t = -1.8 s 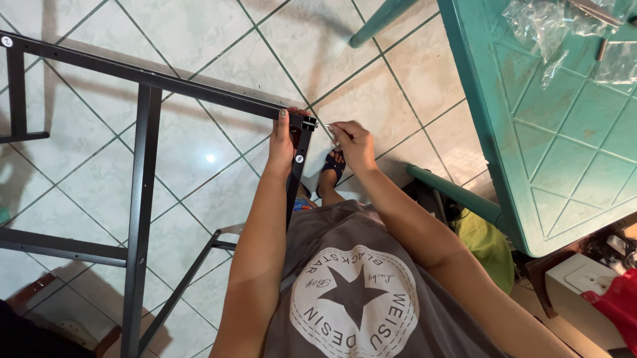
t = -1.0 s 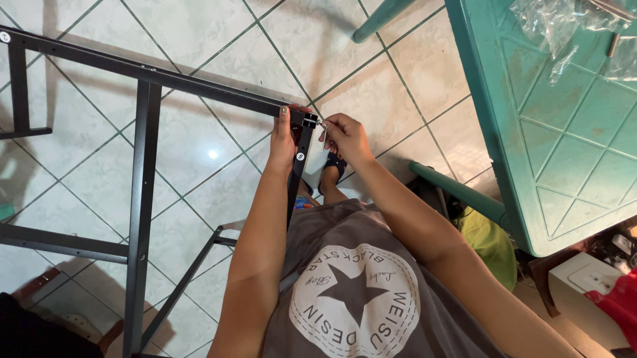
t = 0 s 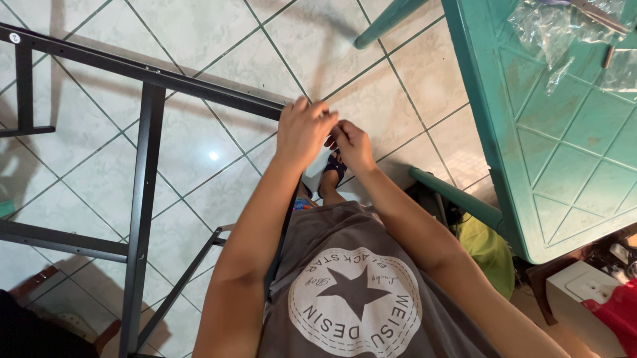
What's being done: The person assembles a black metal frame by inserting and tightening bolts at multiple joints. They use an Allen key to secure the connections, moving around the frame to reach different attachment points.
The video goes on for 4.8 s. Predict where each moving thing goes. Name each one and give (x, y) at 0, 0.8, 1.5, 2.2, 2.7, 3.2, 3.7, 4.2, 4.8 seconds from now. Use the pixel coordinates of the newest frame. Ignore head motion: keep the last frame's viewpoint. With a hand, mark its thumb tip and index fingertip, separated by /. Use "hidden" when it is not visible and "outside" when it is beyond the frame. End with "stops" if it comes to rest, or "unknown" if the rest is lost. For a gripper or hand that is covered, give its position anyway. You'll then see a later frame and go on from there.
small silver Allen key: (333, 123) (336, 133) (335, 133) (329, 112) (329, 134) (333, 122) (326, 119) (330, 137) (329, 116)
left hand: (332, 123)/(335, 116) (322, 127)/(321, 131) (334, 140)/(330, 136) (330, 101)/(322, 104) (321, 157)/(322, 141) (333, 110)/(329, 114) (327, 99)/(327, 102) (324, 145)/(328, 139) (331, 105)/(328, 108)
right hand: (334, 128)/(328, 130) (330, 133)/(330, 122) (334, 127)/(336, 134) (325, 130)/(327, 118) (327, 129)/(327, 134) (335, 126)/(341, 118) (326, 130)/(329, 126) (329, 126)/(326, 131) (324, 128)/(327, 117)

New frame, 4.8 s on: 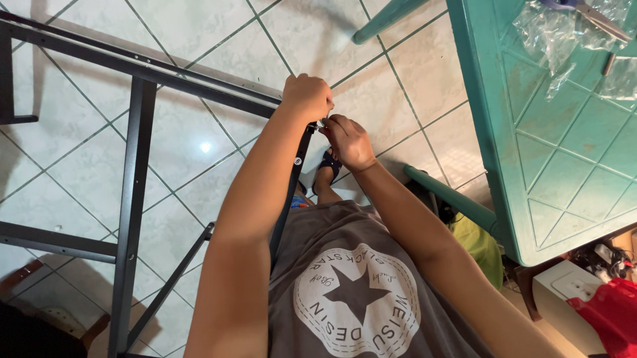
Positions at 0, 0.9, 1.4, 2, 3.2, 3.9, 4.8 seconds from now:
small silver Allen key: (326, 116) (327, 124) (323, 119) (329, 135) (329, 134) (329, 114) (329, 139)
left hand: (328, 105)/(325, 107) (329, 116)/(327, 119) (320, 108)/(314, 107) (329, 131)/(328, 134) (319, 143)/(331, 136) (337, 106)/(326, 99) (329, 157)/(327, 142)
right hand: (321, 130)/(325, 119) (331, 124)/(323, 130) (323, 132)/(325, 124) (327, 125)/(326, 130) (329, 125)/(326, 127) (325, 131)/(330, 114) (330, 127)/(323, 134)

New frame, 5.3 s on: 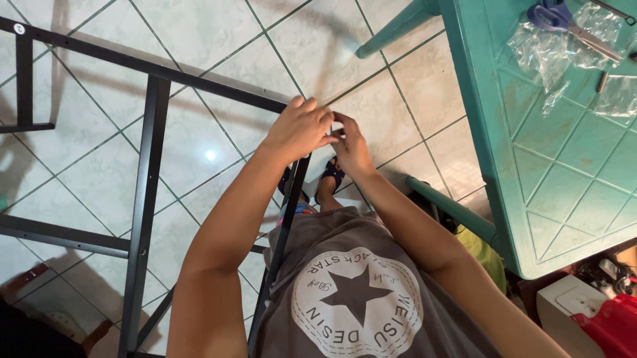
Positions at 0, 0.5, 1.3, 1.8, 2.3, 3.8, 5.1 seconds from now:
small silver Allen key: (331, 127) (327, 122) (333, 121) (334, 119) (341, 122) (335, 111) (333, 117)
left hand: (336, 141)/(323, 120) (339, 129)/(311, 117) (290, 122)/(293, 126) (310, 123)/(315, 107) (309, 126)/(314, 116) (301, 112)/(308, 115) (300, 112)/(304, 121)
right hand: (335, 139)/(335, 116) (334, 132)/(331, 124) (329, 127)/(327, 122) (330, 125)/(326, 123) (335, 127)/(331, 124) (332, 117)/(330, 124) (329, 120)/(331, 128)

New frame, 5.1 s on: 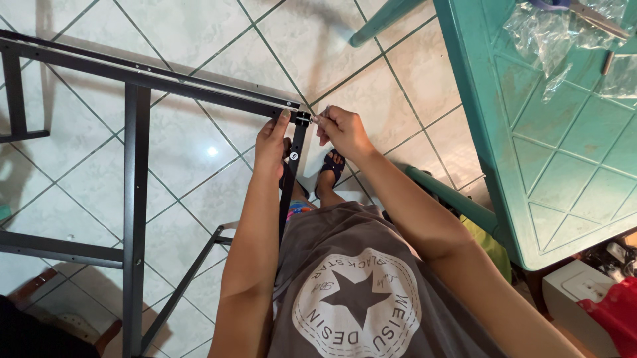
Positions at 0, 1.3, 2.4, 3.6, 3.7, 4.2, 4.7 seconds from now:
left hand: (286, 112)/(291, 121) (313, 141)/(292, 124) (320, 146)/(323, 140) (329, 113)/(328, 104) (317, 101)/(317, 95) (310, 108)/(312, 103) (322, 113)/(320, 107)
right hand: (317, 118)/(320, 126) (322, 125)/(319, 118) (326, 117)/(328, 122) (327, 127)/(326, 123) (325, 126)/(324, 122) stops

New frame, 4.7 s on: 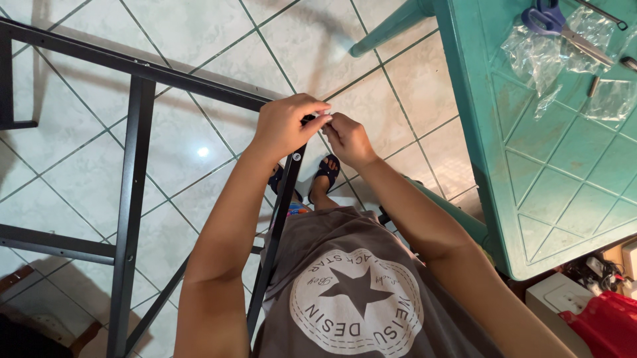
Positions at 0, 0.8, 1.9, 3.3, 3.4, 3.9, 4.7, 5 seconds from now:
black metal frame: (133, 168) (133, 168) (133, 168) (133, 168) (133, 168) (133, 168) (136, 164) (106, 149)
small silver Allen key: (327, 115) (326, 113) (329, 133) (323, 139) (327, 136) (327, 130) (323, 141) (348, 131)
left hand: (328, 117)/(327, 110) (330, 102)/(321, 97) (323, 148)/(327, 141) (313, 150)/(315, 121) (317, 157)/(321, 134) (327, 119)/(323, 110) (306, 170)/(295, 172) (277, 147)/(268, 149)
right hand: (326, 126)/(326, 123) (324, 125)/(326, 115) (324, 120)/(330, 129) (327, 122)/(327, 138) (326, 123)/(328, 131) (326, 130)/(322, 127) (325, 135)/(317, 135) (342, 129)/(337, 128)

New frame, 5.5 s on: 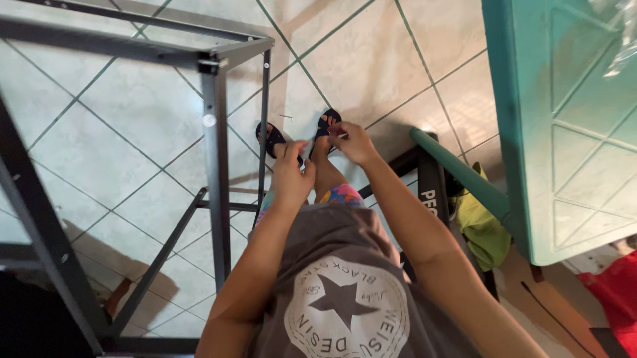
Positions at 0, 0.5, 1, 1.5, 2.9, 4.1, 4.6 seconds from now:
black metal frame: (20, 184) (20, 184) (20, 184) (185, 66) (197, 83) (197, 88) (183, 74)
small silver Allen key: (336, 133) (314, 98) (296, 70) (282, 48) (277, 42) (282, 28) (297, 38)
left hand: (307, 162)/(304, 146) (278, 126)/(284, 122) (265, 92)/(267, 92) (274, 64)/(258, 40) (270, 65)/(257, 36) (267, 63)/(260, 33) (270, 69)/(255, 54)
right hand: (330, 138)/(332, 130) (313, 134)/(308, 133) (288, 115)/(286, 112) (281, 47)/(280, 45) (278, 40)/(278, 41) (278, 30)/(279, 41) (294, 44)/(293, 43)

